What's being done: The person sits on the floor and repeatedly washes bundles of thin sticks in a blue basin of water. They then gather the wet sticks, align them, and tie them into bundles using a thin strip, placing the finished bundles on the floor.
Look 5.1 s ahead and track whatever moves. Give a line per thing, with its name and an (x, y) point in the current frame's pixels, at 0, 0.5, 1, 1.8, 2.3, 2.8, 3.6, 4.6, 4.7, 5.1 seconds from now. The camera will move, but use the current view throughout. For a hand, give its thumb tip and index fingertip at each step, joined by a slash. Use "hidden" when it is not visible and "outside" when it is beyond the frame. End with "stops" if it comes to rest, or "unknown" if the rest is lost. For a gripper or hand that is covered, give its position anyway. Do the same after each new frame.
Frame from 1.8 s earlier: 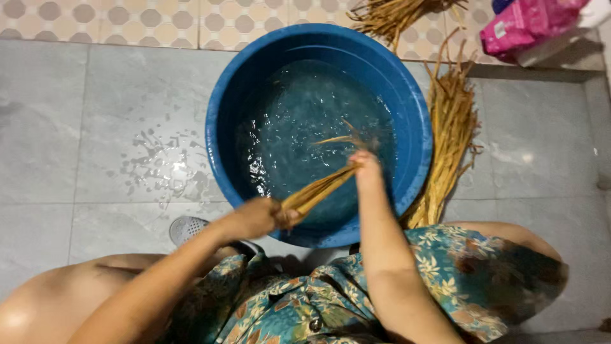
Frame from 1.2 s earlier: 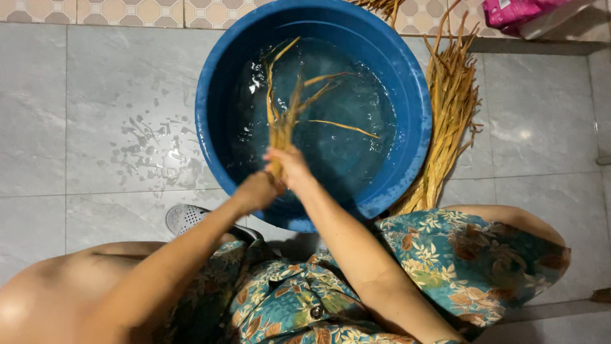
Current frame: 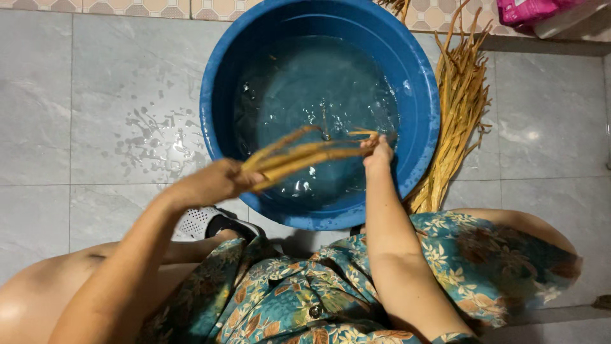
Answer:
small bunch of thin yellow sticks: (301, 156) (308, 137) (286, 117) (333, 132) (343, 131) (310, 131) (293, 137) (300, 131) (311, 135) (299, 128)
left hand: (259, 177)/(251, 190) (303, 205)/(291, 210) (234, 154)/(220, 164) (261, 84)/(245, 58) (290, 175)/(286, 164) (290, 122)/(300, 141) (300, 136)/(301, 147) (306, 137)/(307, 134) (316, 145)/(315, 139) (302, 135)/(300, 138)
right hand: (392, 118)/(372, 125) (291, 139)/(290, 139) (372, 115)/(381, 123) (324, 142)/(329, 139) (334, 138)/(344, 136) (291, 129)/(290, 135) (306, 116)/(305, 128) (311, 111)/(307, 115) (330, 107)/(323, 105) (302, 110)/(303, 98)

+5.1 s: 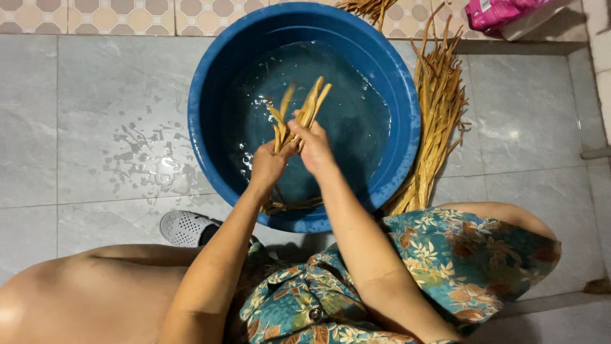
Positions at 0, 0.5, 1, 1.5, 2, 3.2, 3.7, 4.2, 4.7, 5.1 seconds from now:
small bunch of thin yellow sticks: (291, 136) (308, 150) (316, 161) (286, 151) (278, 156) (308, 148) (294, 146) (292, 150) (295, 149) (377, 52)
left hand: (295, 143)/(293, 146) (306, 150)/(301, 145) (315, 173)/(311, 174) (277, 136)/(284, 157) (274, 146)/(285, 159) (301, 159)/(291, 138) (312, 154)/(317, 142) (312, 148)/(319, 139) (317, 160)/(314, 152) (261, 126)/(229, 91)
right hand: (294, 118)/(294, 107) (344, 112)/(317, 118) (320, 120)/(306, 127) (311, 125)/(276, 127) (279, 148)/(268, 143) (338, 99)/(331, 97) (330, 95)/(354, 48) (322, 98)/(305, 76) (309, 122)/(310, 114) (456, 79)/(461, 75)

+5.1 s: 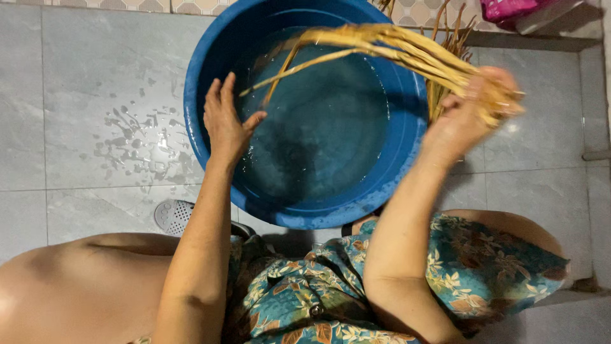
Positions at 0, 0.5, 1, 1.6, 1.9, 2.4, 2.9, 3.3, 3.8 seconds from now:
small bunch of thin yellow sticks: (391, 43) (321, 86) (308, 103) (274, 94) (282, 113) (334, 62) (381, 68) (378, 61) (364, 28)
blue plastic basin: (305, 109) (305, 109) (305, 109) (305, 109) (305, 109) (305, 109) (305, 106) (308, 105) (285, 66)
left hand: (264, 116)/(231, 77) (293, 171)/(287, 160) (280, 122)/(311, 139) (283, 85)/(286, 87) (268, 75)/(274, 77) (275, 14)/(278, 18) (215, 105)/(171, 82) (208, 128)/(175, 98) (182, 76)/(150, 38)
right hand: (473, 77)/(479, 73) (301, 156)/(304, 149) (292, 145)/(290, 134) (288, 137)/(305, 106) (311, 156)/(311, 148) (411, 141)/(409, 141) (404, 125)/(413, 121) (407, 121)/(410, 125) (389, 93)/(393, 93)

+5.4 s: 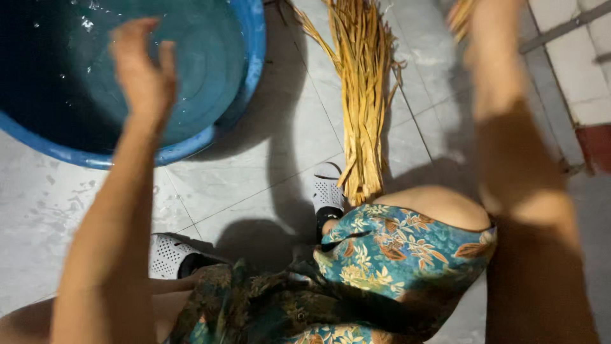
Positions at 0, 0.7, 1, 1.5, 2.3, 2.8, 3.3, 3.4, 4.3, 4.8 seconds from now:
large bundle of thin yellow sticks: (363, 96) (363, 92) (364, 94) (354, 92) (288, 81) (262, 125) (265, 126) (264, 125) (281, 127) (305, 98)
left hand: (166, 53)/(155, 34) (371, 158)/(331, 144) (369, 163)/(329, 149) (356, 151)/(347, 141) (292, 99)/(312, 107) (251, 178)/(246, 157) (244, 163)/(222, 146) (247, 153)/(231, 144) (282, 144)/(284, 139) (310, 139)/(291, 95)
right hand: outside (370, 161)/(380, 146) (383, 147)/(380, 145) (367, 144)/(354, 151) (303, 89)/(293, 110) (258, 165)/(261, 161) (282, 138)/(285, 149) (284, 134)/(283, 144) (292, 121)/(285, 126) (319, 118)/(312, 97)

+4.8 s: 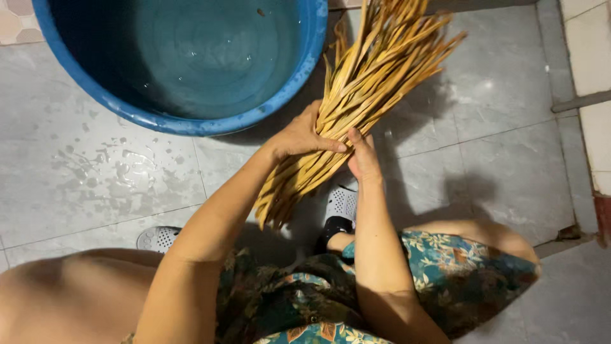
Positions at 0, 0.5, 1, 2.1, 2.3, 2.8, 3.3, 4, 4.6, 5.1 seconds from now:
large bundle of thin yellow sticks: (346, 110) (380, 89) (370, 97) (96, 133) outside (79, 237) (83, 233) (68, 236) stops
left hand: (343, 150)/(332, 104) (333, 171)/(333, 72) (332, 169)/(336, 86) (72, 114)/(56, 83) outside (49, 243)/(65, 224) (80, 235)/(117, 242) (131, 225)/(145, 254) (95, 229)/(93, 220) outside
right hand: (354, 132)/(349, 111) (337, 147)/(341, 117) (341, 141)/(338, 127) (126, 136)/(93, 78) (70, 144)/(19, 81) (220, 166)/(216, 158) (233, 227)/(233, 199) (191, 232)/(178, 217) (138, 236)/(148, 242) (164, 136)/(144, 112)

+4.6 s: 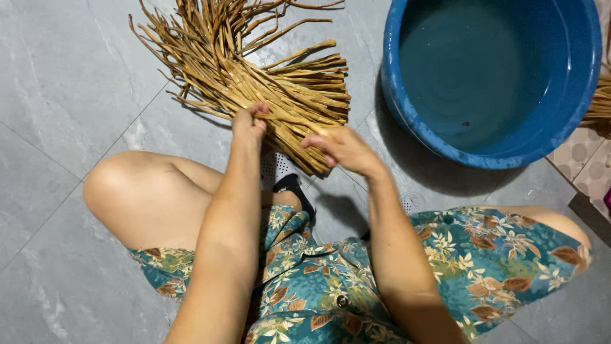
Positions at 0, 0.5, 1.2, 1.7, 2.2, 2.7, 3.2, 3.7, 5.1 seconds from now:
large bundle of thin yellow sticks: (248, 86) (248, 86) (244, 94) (240, 95) (231, 124) (234, 122) (225, 70) (253, 111) (251, 96)
single thin yellow tying strip: hidden (443, 35) (345, 124) (352, 106) (357, 92) (361, 99) (338, 89) (323, 88) (313, 63)
left hand: (257, 98)/(263, 93) (223, 24)/(216, 30) (311, 90)/(293, 50) (310, 122)/(299, 88) (294, 165)/(288, 107) (285, 131)/(286, 97) (264, 77)/(262, 31) (312, 124)/(326, 98) (314, 67)/(314, 62)
right hand: (312, 138)/(304, 145) (420, 114)/(422, 91) (325, 201)/(319, 206) (308, 164)/(306, 160) (329, 137)/(321, 136) (352, 164)/(350, 159) (310, 155)/(304, 136) (317, 177)/(314, 171) (325, 123)/(320, 121)

